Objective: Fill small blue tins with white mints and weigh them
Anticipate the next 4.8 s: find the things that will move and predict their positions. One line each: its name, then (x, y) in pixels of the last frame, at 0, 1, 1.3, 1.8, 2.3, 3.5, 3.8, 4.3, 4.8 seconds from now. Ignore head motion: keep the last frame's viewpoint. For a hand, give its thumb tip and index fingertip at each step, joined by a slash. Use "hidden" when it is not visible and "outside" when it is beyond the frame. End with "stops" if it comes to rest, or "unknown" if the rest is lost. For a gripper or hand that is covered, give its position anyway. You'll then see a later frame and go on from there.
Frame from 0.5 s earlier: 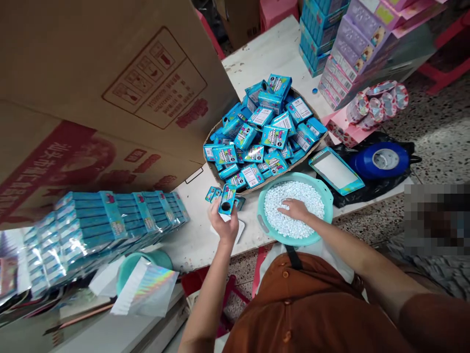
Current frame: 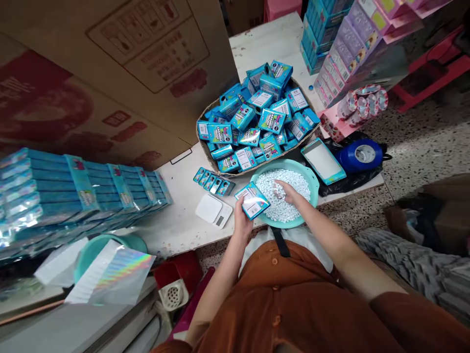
small blue tin: (253, 200) (252, 206) (262, 205) (274, 199) (272, 196) (275, 195) (276, 194) (279, 197) (282, 200)
handful of white mints: (279, 190) (291, 195) (291, 197) (291, 183) (283, 184) (287, 185) (288, 188) (289, 192) hidden
left hand: (242, 197)/(246, 194) (243, 200)/(251, 195) (267, 208)/(260, 199) (275, 205)/(273, 194) (274, 201)/(273, 189) (280, 200)/(275, 188) (281, 201)/(276, 189) (284, 203)/(280, 191) (286, 204)/(282, 192)
right hand: (276, 179)/(275, 184) (293, 184)/(290, 187) (293, 182)/(292, 187) (295, 169)/(293, 176) (288, 168)/(285, 176) (292, 169)/(289, 177) (294, 172)/(291, 184) (305, 172)/(291, 188) (306, 174)/(288, 185)

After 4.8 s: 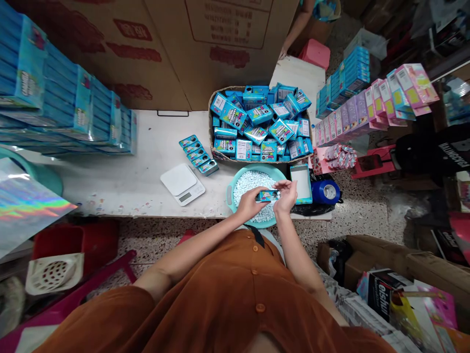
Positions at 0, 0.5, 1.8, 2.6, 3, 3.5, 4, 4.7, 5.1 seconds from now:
small blue tin: (268, 196) (272, 195) (247, 196) (258, 199) (260, 197) (263, 197) (262, 201) (211, 178) (215, 170)
left hand: (271, 201)/(271, 190) (273, 202)/(273, 191) (252, 201)/(248, 191) (261, 204)/(263, 192) (262, 203)/(264, 191) (267, 202)/(266, 191) (266, 204)/(265, 194) (214, 182)/(209, 174) (214, 175)/(210, 166)
right hand: (300, 182)/(282, 185) (299, 184)/(283, 179) (271, 182)/(268, 187) (286, 179)/(280, 186) (287, 180)/(279, 185) (296, 183)/(280, 188) (287, 181)/(275, 186) (278, 191)/(271, 192) (279, 193)/(273, 196)

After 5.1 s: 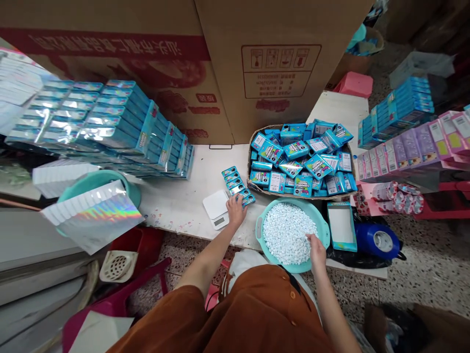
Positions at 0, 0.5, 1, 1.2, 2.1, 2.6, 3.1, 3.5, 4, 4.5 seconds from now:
small blue tin: (248, 200) (247, 196) (242, 187) (238, 181) (233, 177) (235, 176) (239, 175) (240, 176) (241, 170) (241, 166)
small blue tin: (242, 194) (242, 190) (237, 181) (235, 175) (230, 172) (239, 170) (239, 170) (239, 169) (240, 164) (241, 160)
small blue tin: (236, 189) (235, 184) (232, 174) (231, 168) (228, 166) (239, 163) (239, 163) (239, 162) (239, 158) (240, 154)
small blue tin: (234, 183) (233, 179) (230, 169) (228, 163) (227, 160) (238, 157) (238, 156) (238, 156) (238, 151) (237, 148)
small blue tin: (232, 177) (230, 174) (228, 165) (226, 157) (225, 154) (237, 151) (237, 150) (237, 150) (237, 146) (236, 142)
small blue tin: (229, 172) (228, 169) (225, 160) (224, 151) (224, 148) (237, 146) (237, 144) (236, 144) (237, 140) (236, 137)
left hand: (247, 205)/(244, 196) (251, 199)/(241, 183) (245, 191)/(238, 174) (240, 185)/(236, 167) (215, 148)/(227, 151) (227, 143)/(237, 145) (222, 162)/(229, 160) (221, 173)/(226, 174) (235, 163)/(237, 166) (235, 156)/(228, 159)
right hand: (313, 235)/(306, 235) (308, 230)/(303, 232) (306, 231)/(302, 231) (305, 231)/(301, 232) (301, 231)/(299, 234) (298, 228)/(297, 231) (298, 228)/(297, 232) (297, 227)/(297, 231) stops

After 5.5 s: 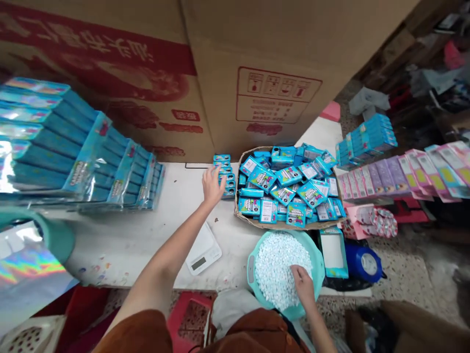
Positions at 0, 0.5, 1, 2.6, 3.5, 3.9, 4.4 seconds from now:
small blue tin: hidden (265, 173) (271, 236) (282, 295) (298, 292) (299, 290) (302, 294)
left hand: (227, 177)/(222, 166) (270, 187)/(276, 173) (271, 248)/(260, 226) (284, 304)/(280, 286) (300, 301)/(301, 284) (300, 299)/(301, 283) (304, 302)/(305, 286)
right hand: (293, 269)/(290, 269) (304, 275)/(298, 275) (305, 276)/(299, 271) unknown

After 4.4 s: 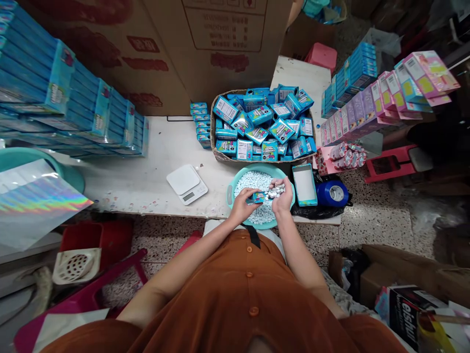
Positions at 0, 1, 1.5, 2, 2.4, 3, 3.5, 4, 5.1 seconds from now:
small blue tin: (259, 198) (263, 199) (262, 193) (251, 194) (252, 195) (256, 199) (260, 201) (261, 200) (234, 193)
handful of white mints: hidden hidden hidden hidden hidden (276, 190) (272, 195) (276, 192) (275, 200)
left hand: (261, 203)/(262, 192) (265, 203)/(264, 192) (263, 197)/(259, 189) (256, 196)/(249, 187) (254, 199)/(251, 190) (257, 204)/(255, 195) (258, 205)/(260, 196) (261, 206)/(261, 195) (235, 200)/(231, 189)
right hand: (288, 177)/(280, 186) (289, 180)/(278, 187) (294, 178)/(280, 178) (254, 204)/(262, 195) (263, 194)/(263, 199) (283, 176)/(279, 182) (283, 177)/(275, 189) (289, 177)/(281, 187) (280, 188)/(276, 194)

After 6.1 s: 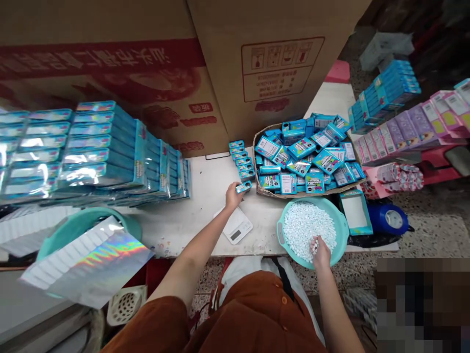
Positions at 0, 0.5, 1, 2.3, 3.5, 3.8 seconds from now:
small blue tin: (244, 187) (247, 185) (279, 237) (300, 241) (227, 191) (219, 192)
handful of white mints: (315, 246) (317, 253) (321, 238) hidden hidden hidden
left hand: (244, 191)/(242, 185) (245, 189)/(243, 183) (279, 244)/(278, 232) (300, 249)/(299, 237) (229, 194)/(226, 188) (220, 195)/(217, 190)
right hand: (318, 235)/(314, 238) (322, 242)/(318, 245) (330, 226)/(327, 233) (336, 231)/(320, 234) (313, 230)/(307, 234) (303, 227)/(299, 232)

